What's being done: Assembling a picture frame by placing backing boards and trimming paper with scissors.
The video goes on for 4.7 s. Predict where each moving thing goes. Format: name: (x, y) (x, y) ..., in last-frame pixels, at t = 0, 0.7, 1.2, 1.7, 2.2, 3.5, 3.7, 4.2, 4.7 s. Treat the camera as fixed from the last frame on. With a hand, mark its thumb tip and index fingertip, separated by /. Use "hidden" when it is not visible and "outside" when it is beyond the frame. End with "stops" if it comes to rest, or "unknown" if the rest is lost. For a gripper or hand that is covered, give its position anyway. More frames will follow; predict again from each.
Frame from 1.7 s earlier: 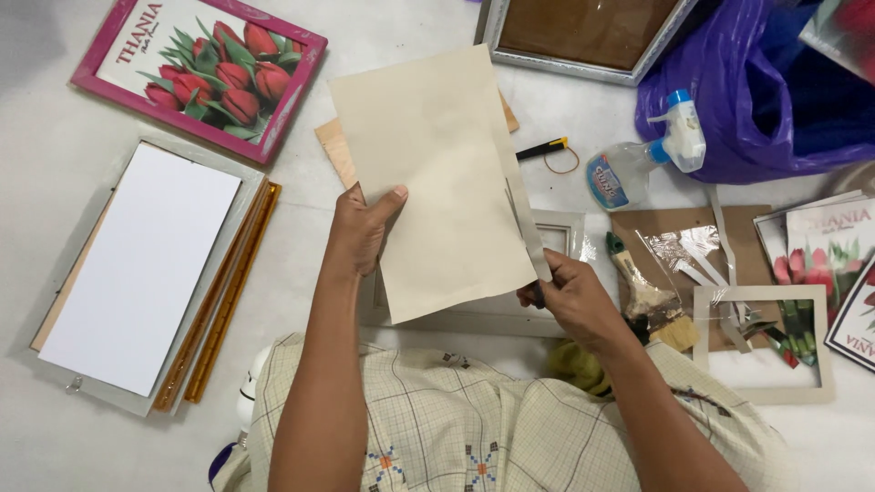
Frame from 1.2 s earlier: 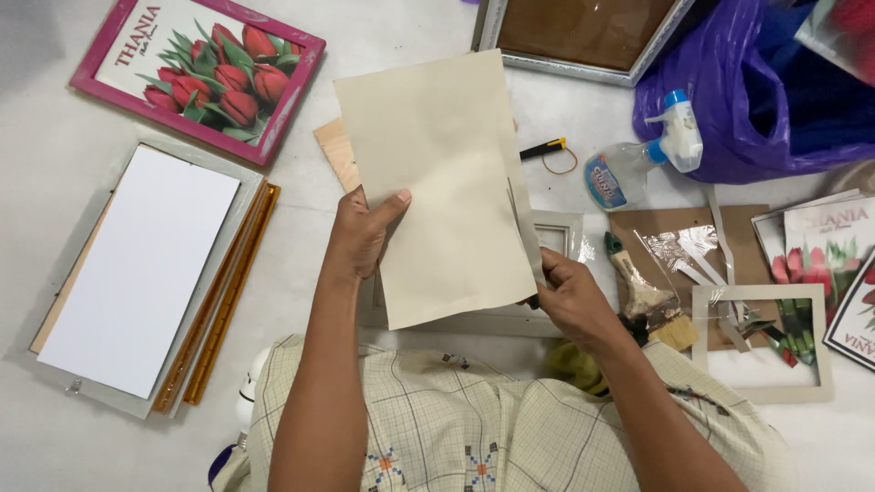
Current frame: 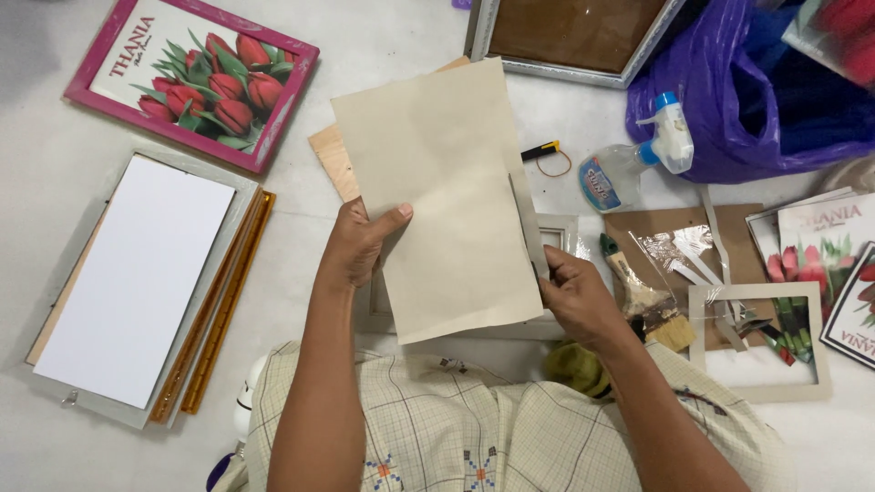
beige paper sheet: (440, 200) (450, 229) (453, 239) (460, 239) (459, 261) (464, 291) (467, 294) (469, 292) (454, 252)
black-handled scissors: (528, 249) (528, 253) (530, 251) (535, 244) (532, 248) (541, 242) (546, 240) (545, 237) (646, 220)
wide paper strip with red floral print: hidden hidden hidden hidden hidden (552, 212) (552, 212) (551, 214) (653, 198)
left hand: (413, 207)/(406, 199) (417, 208)/(409, 195) (423, 212)/(416, 205) (426, 221)/(420, 210) (428, 217)/(422, 209) (436, 235)/(433, 223) (439, 240)/(437, 226) (438, 241)/(436, 229) (412, 220)/(410, 204)
right hand: (526, 272)/(520, 256) (519, 275)/(513, 261) (523, 273)/(516, 260) (525, 266)/(519, 256) (517, 272)/(516, 258) (527, 258)/(523, 249) (529, 254)/(526, 240) (532, 253)/(527, 242) (636, 240)/(641, 218)

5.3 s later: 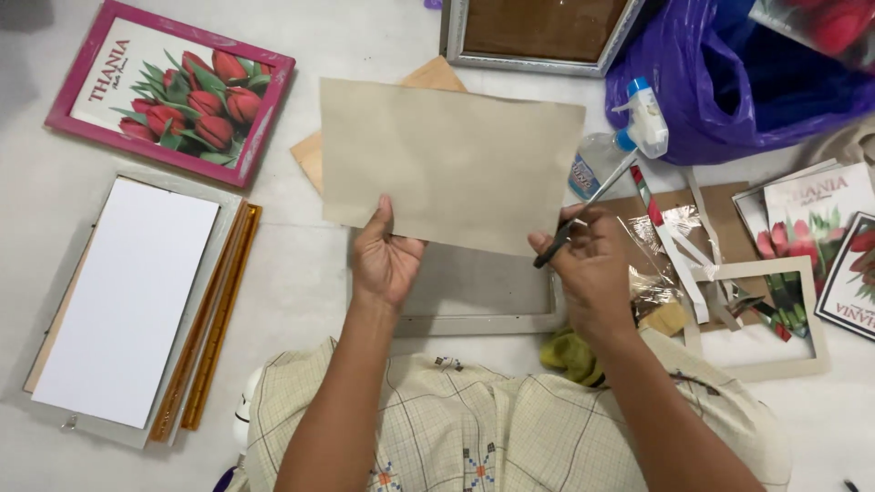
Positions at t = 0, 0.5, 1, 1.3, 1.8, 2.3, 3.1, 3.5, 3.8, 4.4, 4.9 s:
beige paper sheet: (448, 164) (477, 220) (467, 266) (467, 258) (460, 258) (460, 260) (460, 263) (462, 263) (461, 262) stops
black-handled scissors: (581, 212) (596, 217) (557, 264) (562, 260) (552, 264) stops
left hand: (383, 198)/(392, 179) (384, 252)/(381, 249) (385, 296)/(341, 284) (480, 314)/(431, 282) (472, 307)/(421, 272) (471, 310)/(417, 274) (485, 326)/(427, 282) (475, 272)/(405, 238) (470, 270)/(401, 232) (458, 269)/(402, 234) (466, 302)/(400, 272)
right hand: (533, 234)/(570, 209) (564, 241)/(594, 222) (547, 291)/(552, 271) (542, 279)/(561, 267) (539, 289)/(555, 273) (540, 290)/(550, 276) (543, 293)/(551, 280) (540, 293)/(551, 279) (540, 289)/(550, 276) stops

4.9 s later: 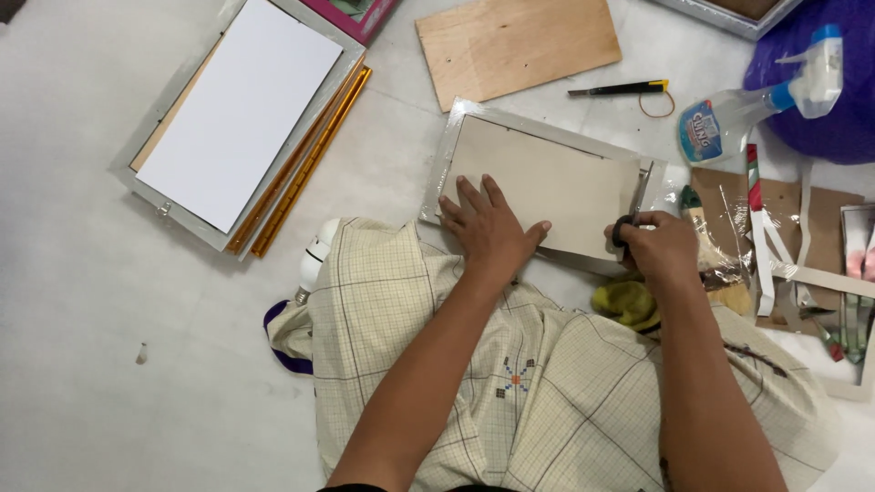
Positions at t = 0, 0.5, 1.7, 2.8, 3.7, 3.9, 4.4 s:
beige paper sheet: (540, 187) (543, 187) (546, 188) (540, 185) (752, 114) outside outside
black-handled scissors: (630, 215) (635, 214) (646, 208) (639, 203) outside (852, 135) (573, 187)
left hand: (544, 225)/(484, 179) (543, 231)/(488, 187) (538, 228)/(487, 184) (542, 189)/(469, 170) (587, 176)/(575, 170) (550, 109)/(553, 103) (546, 74)/(548, 80)
right hand: (619, 232)/(627, 224) (621, 232)/(629, 225) (622, 238)/(638, 222) (628, 228)/(643, 210) outside (822, 144)/(819, 118) (552, 208)/(554, 182)

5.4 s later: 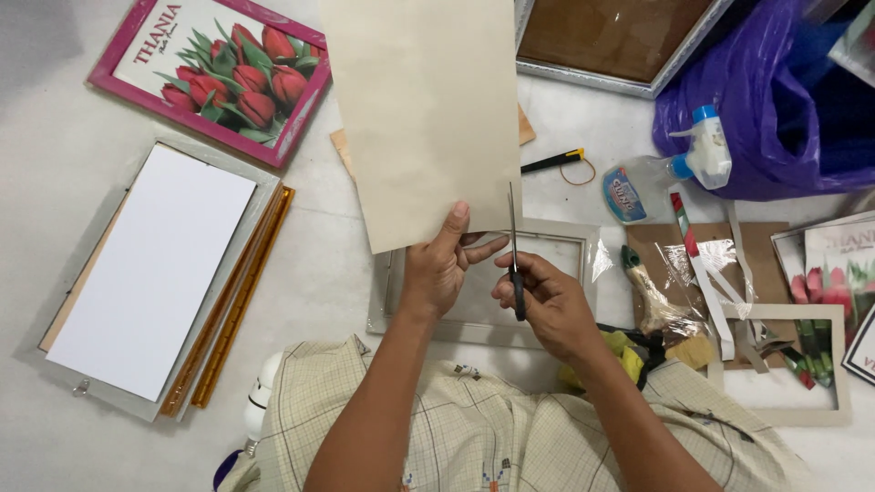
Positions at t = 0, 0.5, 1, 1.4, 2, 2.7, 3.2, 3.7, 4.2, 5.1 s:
beige paper sheet: (427, 116) (428, 118) (431, 118) (430, 116) (455, 117) (400, 180) (406, 173) (409, 169) (409, 170) (419, 172)
black-handled scissors: (515, 260) (517, 259) (519, 260) (520, 256) (532, 251) (530, 273) (522, 273) stops
left hand: (466, 199)/(475, 209) (463, 197)/(475, 207) (469, 211)/(477, 225) (468, 211)/(479, 212) (491, 217)/(494, 236) (378, 197)/(369, 179) (390, 198)/(381, 187) (381, 201)/(374, 192) (386, 196)/(381, 186) (385, 201)/(382, 199)
right hand: (502, 286)/(499, 262) (503, 287)/(502, 263) (506, 287)/(503, 265) (507, 288)/(506, 264) (516, 276)/(516, 255) (532, 307)/(522, 281) (514, 304)/(521, 242) (515, 304)/(508, 274) (511, 302)/(504, 283) (516, 312)/(516, 296)

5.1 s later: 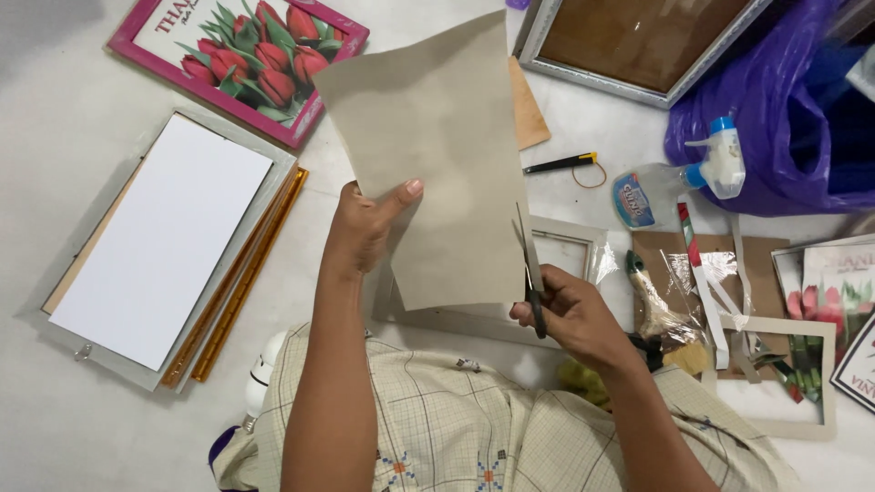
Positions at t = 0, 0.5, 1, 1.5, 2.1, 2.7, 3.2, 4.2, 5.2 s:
beige paper sheet: (437, 168) (445, 186) (443, 185) (450, 195) (449, 190) (460, 219) (458, 213) (466, 221) (465, 248)
black-handled scissors: (530, 277) (536, 278) (536, 274) (536, 273) (537, 270) stops
left hand: (402, 194)/(398, 192) (426, 193)/(420, 190) (417, 194)/(412, 191) (432, 200)/(426, 189) (425, 199)/(419, 186) (430, 199)/(428, 194) (429, 194)/(428, 190) (438, 201)/(437, 197) (436, 197)/(433, 189)
right hand: (523, 314)/(523, 298) (525, 316)/(522, 290) (525, 307)/(520, 285) (528, 304)/(523, 284) (535, 300)/(523, 278) (530, 298)/(522, 279) (530, 300)/(522, 281) (536, 288)/(524, 270) (536, 298)/(529, 277)

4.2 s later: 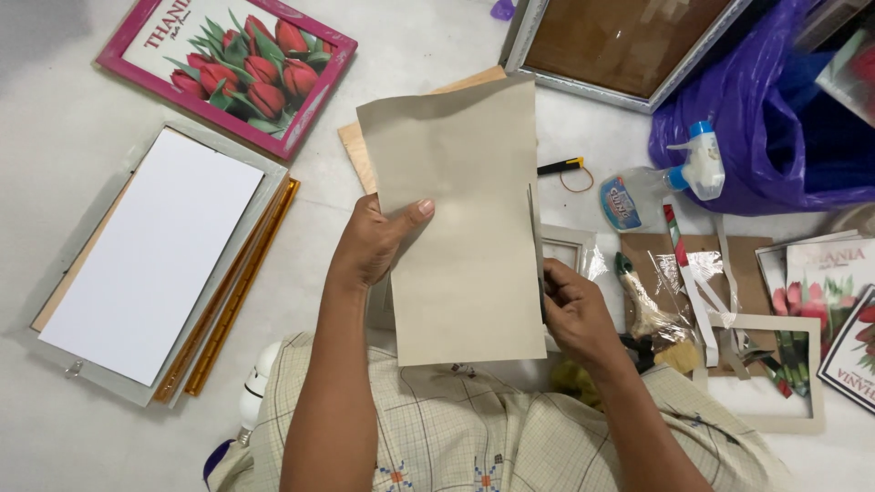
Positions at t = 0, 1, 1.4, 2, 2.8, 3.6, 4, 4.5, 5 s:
beige paper sheet: (459, 224) (459, 252) (465, 269) (467, 263) (474, 281) (477, 307) (475, 316) (471, 288) (457, 215)
black-handled scissors: (537, 265) (535, 269) (542, 267) (544, 260) (551, 257) (560, 255) (561, 256) (621, 249) (704, 299)
thin beige paper strip: hidden hidden hidden hidden (572, 224) (572, 224) (572, 247) (631, 241) (731, 258)
left hand: (431, 205)/(430, 202) (429, 202)/(426, 194) (436, 214)/(435, 207) (434, 215)/(433, 211) (446, 229)/(444, 225) (453, 247)/(454, 240) (456, 253)/(458, 242) (447, 241)/(447, 229) (421, 221)/(411, 211)
right hand: (530, 289)/(517, 271) (531, 299)/(523, 278) (531, 292)/(525, 267) (535, 284)/(527, 263) (540, 278)/(533, 260) (546, 267)/(538, 249) (555, 265)/(547, 247) (604, 248)/(607, 235) (703, 301)/(731, 289)

